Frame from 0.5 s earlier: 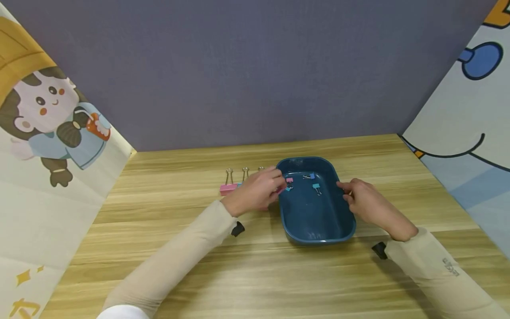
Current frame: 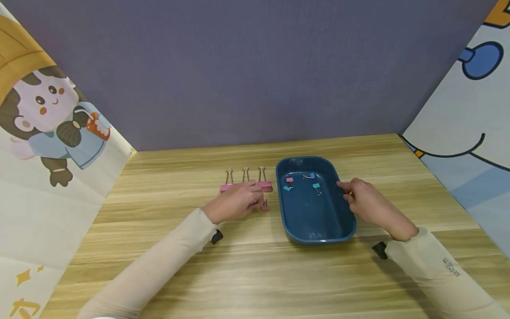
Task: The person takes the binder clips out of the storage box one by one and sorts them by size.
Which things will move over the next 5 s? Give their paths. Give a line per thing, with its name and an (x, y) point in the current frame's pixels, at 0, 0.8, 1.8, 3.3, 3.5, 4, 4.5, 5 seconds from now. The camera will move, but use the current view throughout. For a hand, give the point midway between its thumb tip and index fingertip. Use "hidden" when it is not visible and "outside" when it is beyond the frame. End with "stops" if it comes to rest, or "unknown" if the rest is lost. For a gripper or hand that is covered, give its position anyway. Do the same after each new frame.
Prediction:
left hand: (261, 207) (258, 210) (264, 211) (295, 183) stops

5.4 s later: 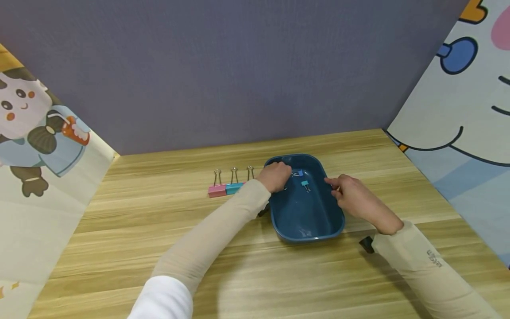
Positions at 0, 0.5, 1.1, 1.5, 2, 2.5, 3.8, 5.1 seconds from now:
small pink binder clip: hidden hidden (297, 181) (297, 180) (286, 177) (259, 180) (243, 206) hidden
left hand: (289, 183) (292, 183) (301, 189) (303, 186) (291, 182) (258, 185) (243, 210) (267, 189)

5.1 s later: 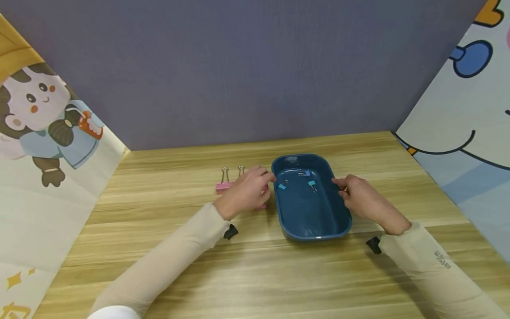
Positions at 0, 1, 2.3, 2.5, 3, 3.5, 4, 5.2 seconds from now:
small teal binder clip: (282, 187) hidden hidden hidden hidden (290, 182) (273, 187) (245, 207)
left hand: (274, 187) (293, 181) (295, 183) (296, 185) (294, 187) (296, 184) (277, 189) (246, 210)

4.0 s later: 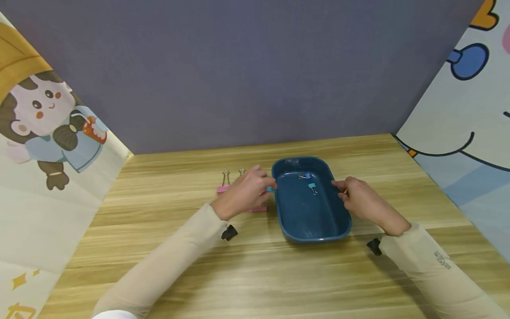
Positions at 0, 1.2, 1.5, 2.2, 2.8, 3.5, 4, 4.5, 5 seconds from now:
small teal binder clip: (270, 189) (243, 210) stops
left hand: (275, 192) (245, 213) (246, 213) (251, 203) (269, 189) (296, 172) (316, 167) (325, 170) (323, 177)

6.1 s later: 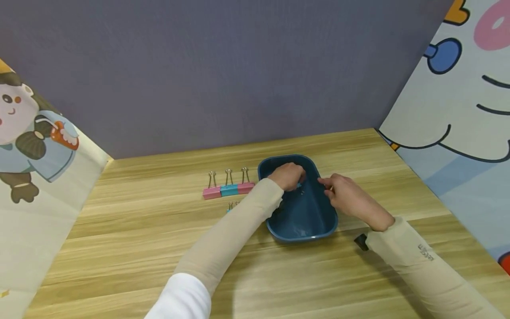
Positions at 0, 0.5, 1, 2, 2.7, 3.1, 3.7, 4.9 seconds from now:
small teal binder clip: (300, 185) (304, 183) (303, 176) (291, 173) (236, 188) (223, 202) (219, 209) (224, 212)
left hand: (301, 185) (305, 185) (301, 179) (292, 175) (241, 193) (223, 208) (220, 216) (230, 194)

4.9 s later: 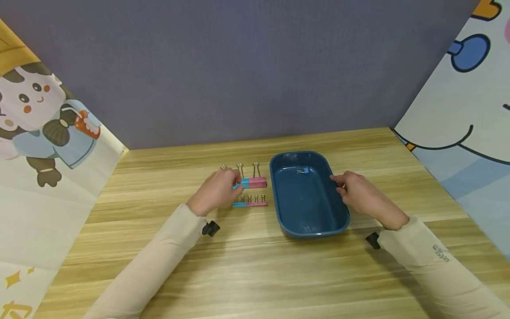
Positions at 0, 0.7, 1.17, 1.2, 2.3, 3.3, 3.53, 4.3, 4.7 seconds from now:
left hand: (243, 188) (263, 176) (278, 167) (279, 166) (310, 156) (310, 169) (311, 172) stops

